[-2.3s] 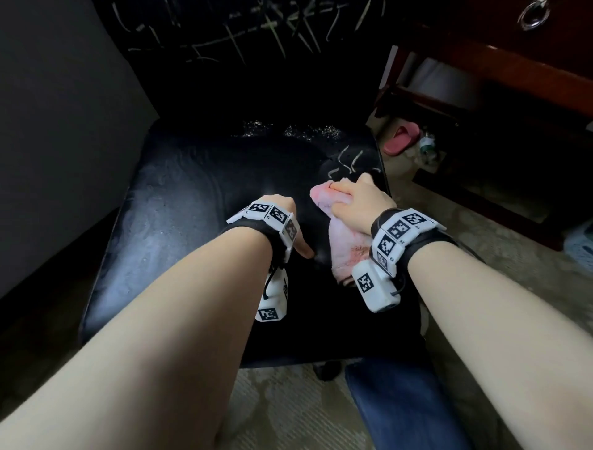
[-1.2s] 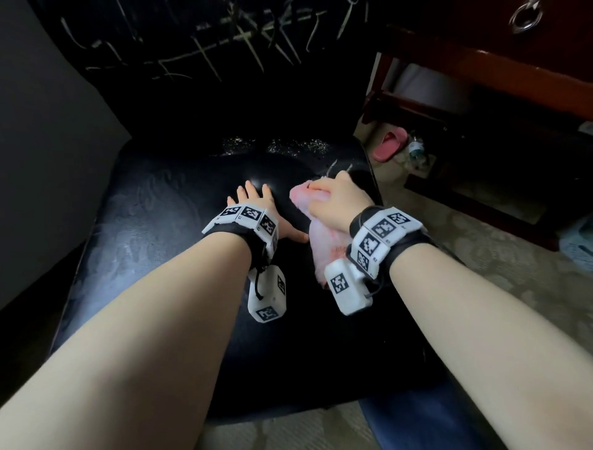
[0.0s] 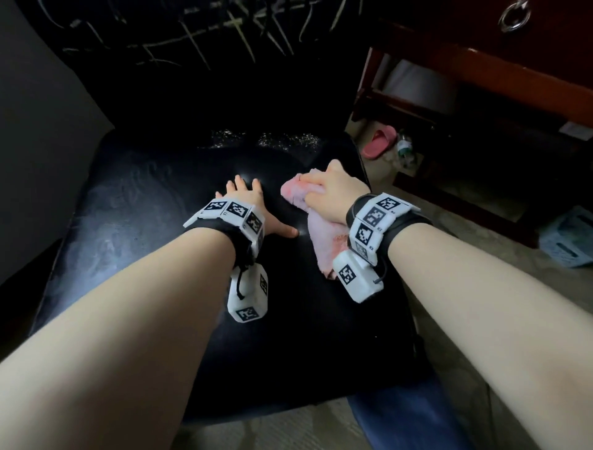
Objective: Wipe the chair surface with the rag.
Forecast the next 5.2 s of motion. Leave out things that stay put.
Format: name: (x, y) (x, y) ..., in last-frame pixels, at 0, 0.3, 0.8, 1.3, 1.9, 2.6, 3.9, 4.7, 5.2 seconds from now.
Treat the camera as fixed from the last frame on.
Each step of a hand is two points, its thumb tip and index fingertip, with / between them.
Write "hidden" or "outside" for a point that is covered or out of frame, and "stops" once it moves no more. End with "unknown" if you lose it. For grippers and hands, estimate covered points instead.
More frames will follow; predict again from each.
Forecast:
pink rag: (319, 223) (314, 193) (332, 271) (340, 221) (348, 168) (348, 164) (294, 165) (275, 159) (206, 152)
black leather swivel chair: (232, 181) (232, 181) (232, 181) (255, 180) (255, 158) (257, 158) (254, 159) (258, 155) (257, 162)
left hand: (297, 234)/(255, 178) (296, 233)/(255, 179) (289, 248)/(268, 219) (289, 196)/(250, 156) (300, 199)/(245, 157) (295, 198)/(244, 156) (209, 191)/(179, 148) (173, 190)/(117, 142) (134, 190)/(122, 148)
right hand: (312, 190)/(300, 189) (316, 165)/(304, 165) (333, 235)/(321, 230) (357, 186)/(348, 186) (356, 134)/(346, 137) (355, 133)/(353, 127) (302, 134)/(322, 127) (282, 131)/(305, 123) (210, 120)/(236, 113)

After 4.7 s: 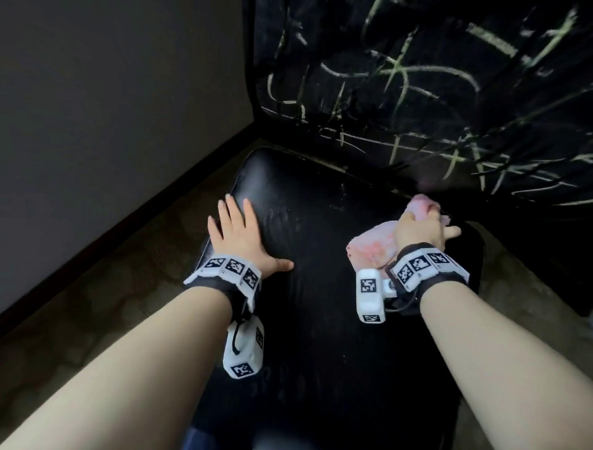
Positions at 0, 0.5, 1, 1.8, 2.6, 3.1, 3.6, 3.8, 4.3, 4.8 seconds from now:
pink rag: (389, 235) (322, 207) (263, 193) (219, 230) hidden hidden hidden hidden hidden hidden
black leather swivel chair: (366, 209) (361, 212) (365, 210) (365, 210) (365, 210) (391, 160) (386, 158) (384, 157) (384, 161) (387, 162)
left hand: (295, 265)/(246, 195) (259, 256)/(247, 197) (237, 243)/(240, 201) (150, 238)/(152, 222) unknown
right hand: (410, 215)/(434, 205) (338, 182)/(363, 171) (266, 162)/(276, 142) (204, 205)/(196, 161) unknown

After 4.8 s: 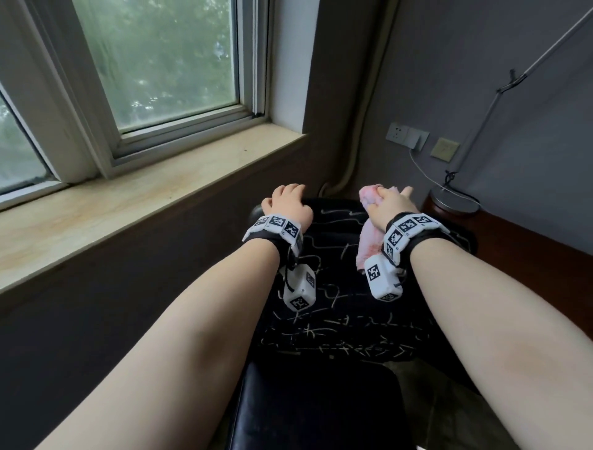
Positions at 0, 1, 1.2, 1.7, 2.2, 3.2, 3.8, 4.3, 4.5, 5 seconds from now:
pink rag: (370, 228) (477, 261) (489, 279) (486, 306) (408, 241) (282, 248) (288, 229) (286, 266) (289, 274) (288, 253)
black leather swivel chair: (334, 339) (339, 344) (331, 341) (331, 337) (333, 338) (348, 340) (342, 336) (341, 339) (338, 336) (332, 336)
left hand: (301, 206)/(303, 184) (376, 221)/(369, 206) (374, 227)/(369, 201) (372, 221)/(370, 198) (299, 203)/(300, 189) (254, 189)/(270, 209) (261, 208)/(253, 210) (248, 213)/(242, 215) (246, 213)/(240, 216) (236, 216)/(230, 221)
right hand: (374, 203)/(375, 191) (490, 241)/(494, 226) (512, 260)/(518, 247) (512, 290)/(514, 281) (424, 224)/(430, 202) (275, 247)/(263, 232) (288, 217)/(278, 193) (284, 249)/(278, 235) (282, 235)/(281, 237) (289, 242)/(282, 220)

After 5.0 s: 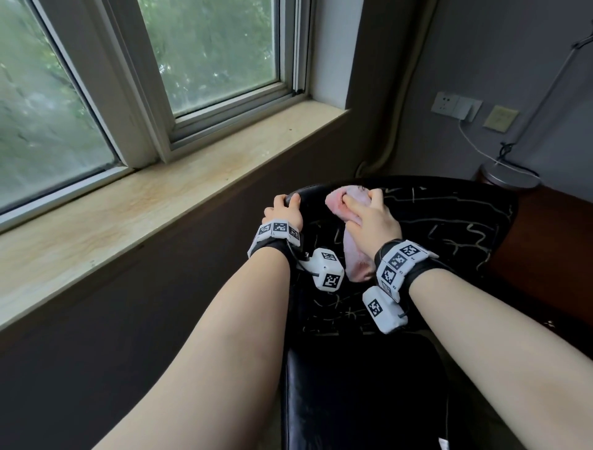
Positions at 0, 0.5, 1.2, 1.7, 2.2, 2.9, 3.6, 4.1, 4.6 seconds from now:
pink rag: (350, 232) (370, 237) (381, 242) (407, 220) (399, 231) (414, 213) (442, 225) (430, 215) (450, 235)
black leather swivel chair: (375, 315) (382, 315) (379, 314) (391, 315) (390, 310) (388, 311) (394, 313) stops
left hand: (296, 196)/(287, 201) (310, 192)/(306, 156) (329, 213)/(336, 173) (348, 206)/(344, 174) (350, 214)/(361, 174) (356, 218)/(360, 174) (396, 215)/(390, 169) (387, 219)/(393, 173) (390, 220)/(393, 172)
right hand: (351, 220)/(343, 198) (371, 201)/(367, 201) (382, 227)/(373, 212) (411, 190)/(399, 181) (402, 216)/(393, 199) (418, 202)/(411, 179) (448, 198)/(437, 189) (434, 201)/(423, 183) (448, 197)/(442, 200)

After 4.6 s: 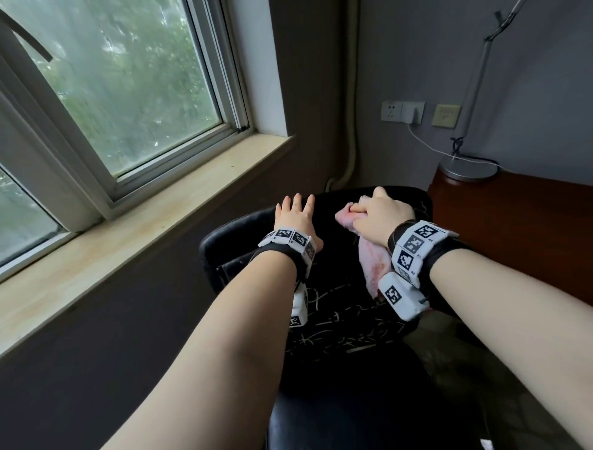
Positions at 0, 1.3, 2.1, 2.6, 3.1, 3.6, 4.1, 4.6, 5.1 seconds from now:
pink rag: (368, 247) (391, 220) (399, 257) (403, 231) (425, 253) (427, 222) (432, 250) (416, 233) (416, 266)
black leather swivel chair: (329, 334) (343, 327) (343, 328) (344, 322) (356, 324) (359, 318) (355, 319) stops
left hand: (313, 241)/(310, 194) (349, 237)/(338, 189) (347, 238)/(337, 189) (348, 236)/(337, 188) (371, 225)/(351, 184) (377, 235)/(373, 184) (376, 237)/(371, 185) (374, 239)/(371, 185) (370, 238)/(371, 187)
right hand: (354, 211)/(358, 214) (391, 206)/(383, 187) (386, 220)/(386, 224) (405, 215)/(399, 199) (417, 216)/(411, 221) (429, 211)/(417, 192) (435, 229)/(423, 214) (417, 228)/(402, 212) (424, 228)/(424, 238)

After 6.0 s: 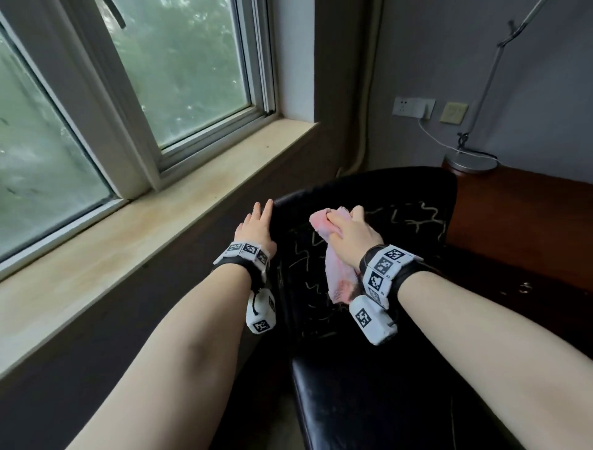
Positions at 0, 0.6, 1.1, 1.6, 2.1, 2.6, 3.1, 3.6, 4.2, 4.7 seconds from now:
pink rag: (335, 255) (305, 273) (311, 289) (293, 263) (325, 273) (320, 259) (336, 267) (350, 258) (373, 236) (376, 262)
black leather swivel chair: (366, 320) (342, 330) (349, 329) (358, 313) (371, 305) (372, 297) (378, 299) (382, 296) stops
left hand: (267, 240)/(269, 199) (256, 231)/(258, 220) (258, 230)/(260, 221) (251, 215)/(268, 223) (283, 229)/(258, 222) (276, 230)/(259, 230) (280, 228)/(257, 228) (300, 222)/(257, 228) (331, 222)/(328, 200) (329, 228)/(330, 211)
right hand: (335, 231)/(326, 216) (301, 260)/(289, 242) (301, 270)/(292, 258) (293, 274)/(280, 260) (319, 258)/(307, 247) (322, 255)/(309, 242) (336, 250)/(324, 241) (347, 244)/(334, 237) (376, 218)/(364, 202) (370, 250)/(358, 242)

